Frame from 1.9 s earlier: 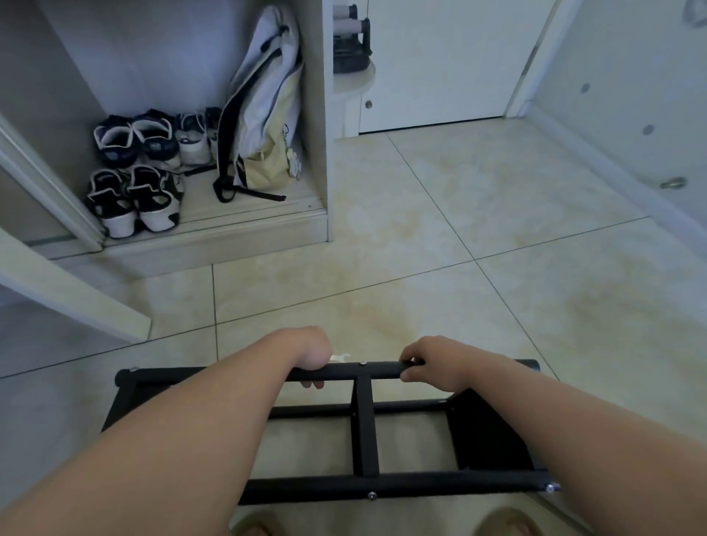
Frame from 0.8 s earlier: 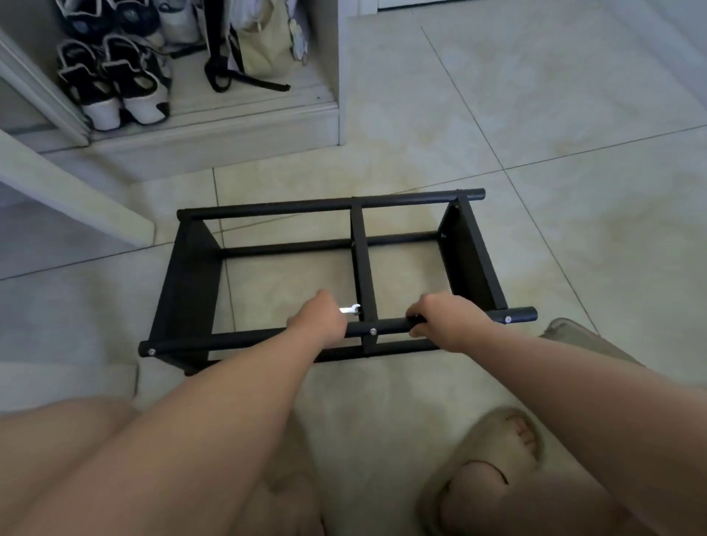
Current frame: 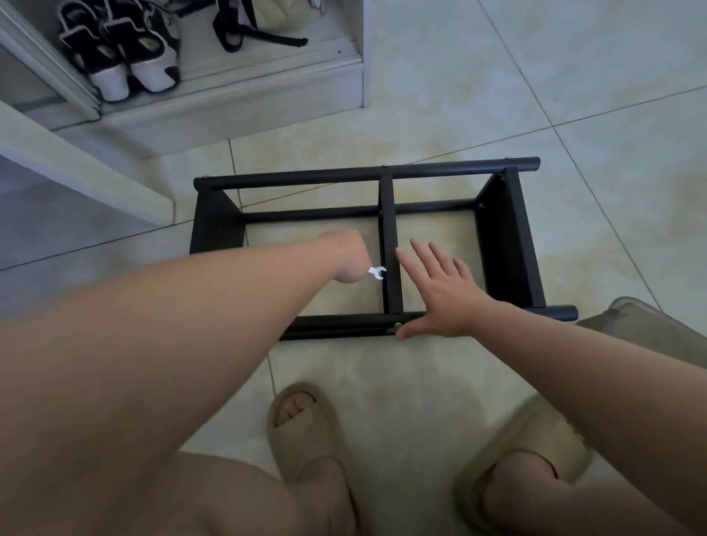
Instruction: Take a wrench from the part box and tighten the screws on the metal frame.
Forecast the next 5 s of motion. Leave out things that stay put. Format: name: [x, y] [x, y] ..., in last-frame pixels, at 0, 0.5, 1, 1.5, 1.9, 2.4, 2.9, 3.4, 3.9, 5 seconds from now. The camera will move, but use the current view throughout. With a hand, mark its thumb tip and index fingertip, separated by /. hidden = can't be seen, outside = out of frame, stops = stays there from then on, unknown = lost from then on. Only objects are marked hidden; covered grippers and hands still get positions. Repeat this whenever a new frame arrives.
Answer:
small silver wrench: [374, 272] [368, 286] [381, 293] [379, 288] [381, 280] [379, 277] [383, 286] [380, 293] [377, 302] [379, 290]
left hand: [352, 248]/[356, 263] [354, 286]/[360, 292] [376, 294]/[379, 290] [378, 281]/[378, 278] [378, 270]/[380, 273] [381, 273]/[382, 276] [381, 279]/[387, 286] [373, 288]/[376, 292] [365, 308]/[370, 311] [376, 281]/[380, 283]
right hand: [392, 334]/[398, 247] [382, 329]/[385, 251] stops

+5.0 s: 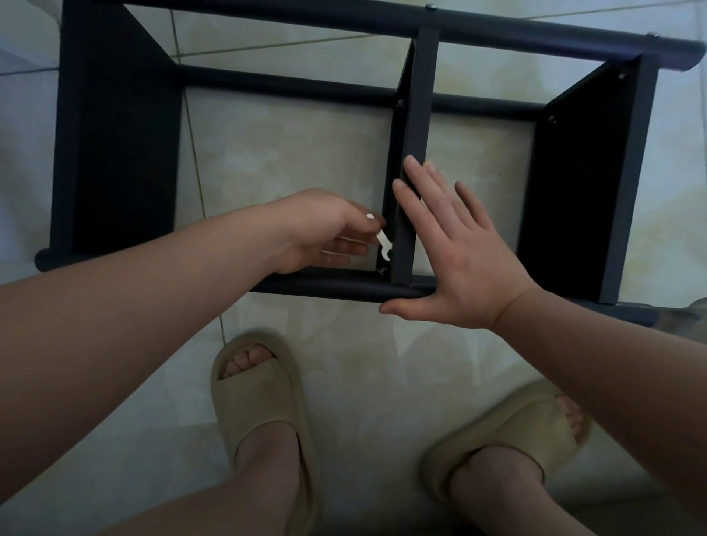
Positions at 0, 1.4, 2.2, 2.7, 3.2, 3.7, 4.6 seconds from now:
small silver wrench: [382, 239] [389, 234] [380, 244] [378, 259] [378, 264] [382, 245] [388, 215]
left hand: [380, 225]/[386, 227] [389, 221]/[394, 232] [364, 239]/[373, 246] [359, 263]/[366, 271] [360, 271]/[368, 277] [368, 238]/[378, 239] [387, 199]/[392, 204]

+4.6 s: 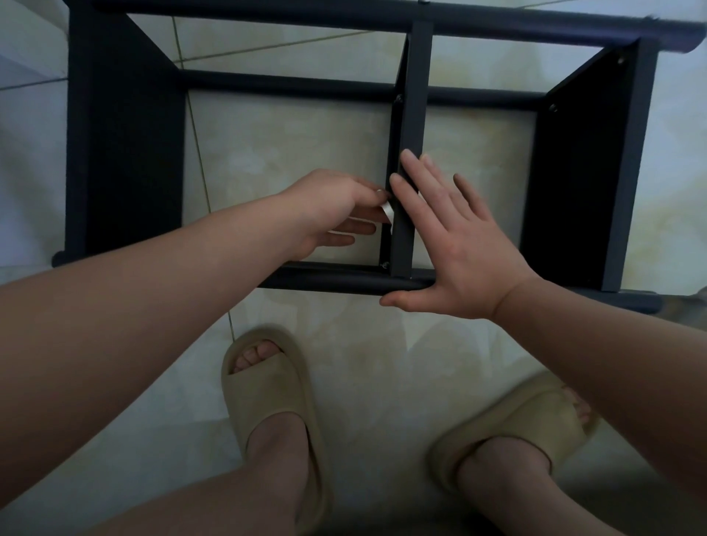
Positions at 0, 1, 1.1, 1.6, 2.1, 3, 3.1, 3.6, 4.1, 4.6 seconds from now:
small silver wrench: [388, 210] [388, 230] [388, 231] [384, 234] [380, 244] [377, 240] [379, 236] [382, 230] [386, 219] [387, 226]
left hand: [386, 194]/[391, 199] [382, 218]/[390, 226] [382, 219]/[390, 227] [377, 224]/[383, 232] [364, 243]/[372, 248] [363, 233]/[371, 236] [369, 229]/[375, 228] [387, 215]/[384, 213] [377, 208]/[386, 209] [383, 211]/[389, 218]

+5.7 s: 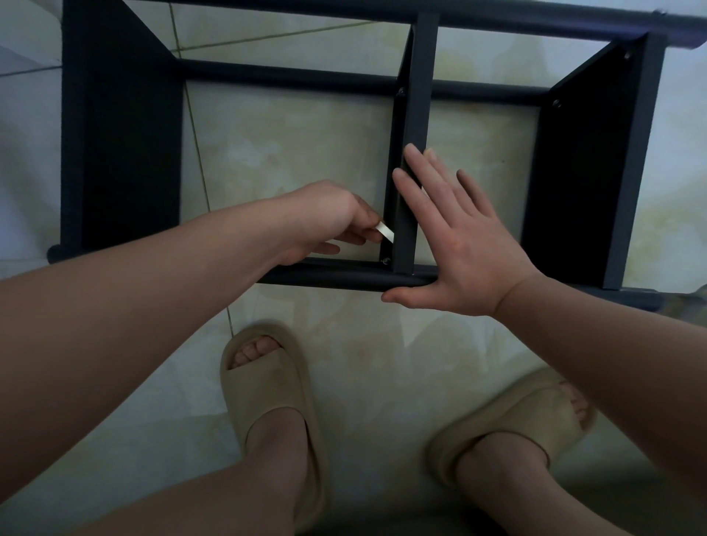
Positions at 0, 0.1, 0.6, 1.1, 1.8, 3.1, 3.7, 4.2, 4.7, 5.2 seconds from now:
small silver wrench: [384, 231] [383, 233] [380, 243] [379, 250] [383, 228] [389, 228] [385, 233] [382, 240] [382, 249] [380, 244]
left hand: [374, 220]/[382, 227] [370, 225]/[378, 230] [364, 246]/[374, 253] [366, 254]/[372, 259] [386, 208]/[383, 209] [386, 215]/[392, 224] [373, 226]/[381, 232] [367, 237]/[375, 244] [367, 251]/[371, 260] [370, 235]/[379, 237]

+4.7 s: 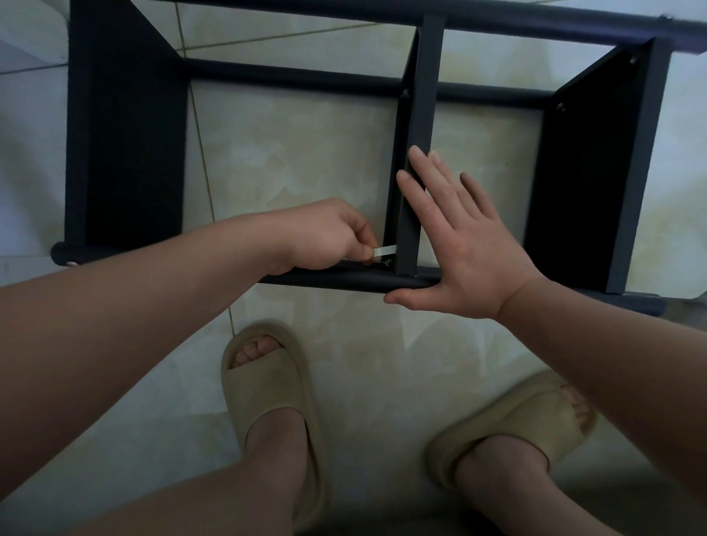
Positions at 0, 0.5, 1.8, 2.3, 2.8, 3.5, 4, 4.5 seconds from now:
small silver wrench: [384, 251] [383, 245] [392, 229] [389, 235] [386, 244] [350, 214] outside outside
left hand: [369, 252]/[374, 262] [373, 237]/[382, 238] [389, 216]/[393, 224] [379, 226]/[387, 233] [373, 244]/[383, 250] [323, 207]/[339, 222] outside outside
right hand: [382, 290]/[406, 170] [382, 290]/[406, 171] [382, 291]/[406, 172] [382, 289]/[406, 171] [382, 289]/[406, 172] [402, 312]/[423, 158] outside outside

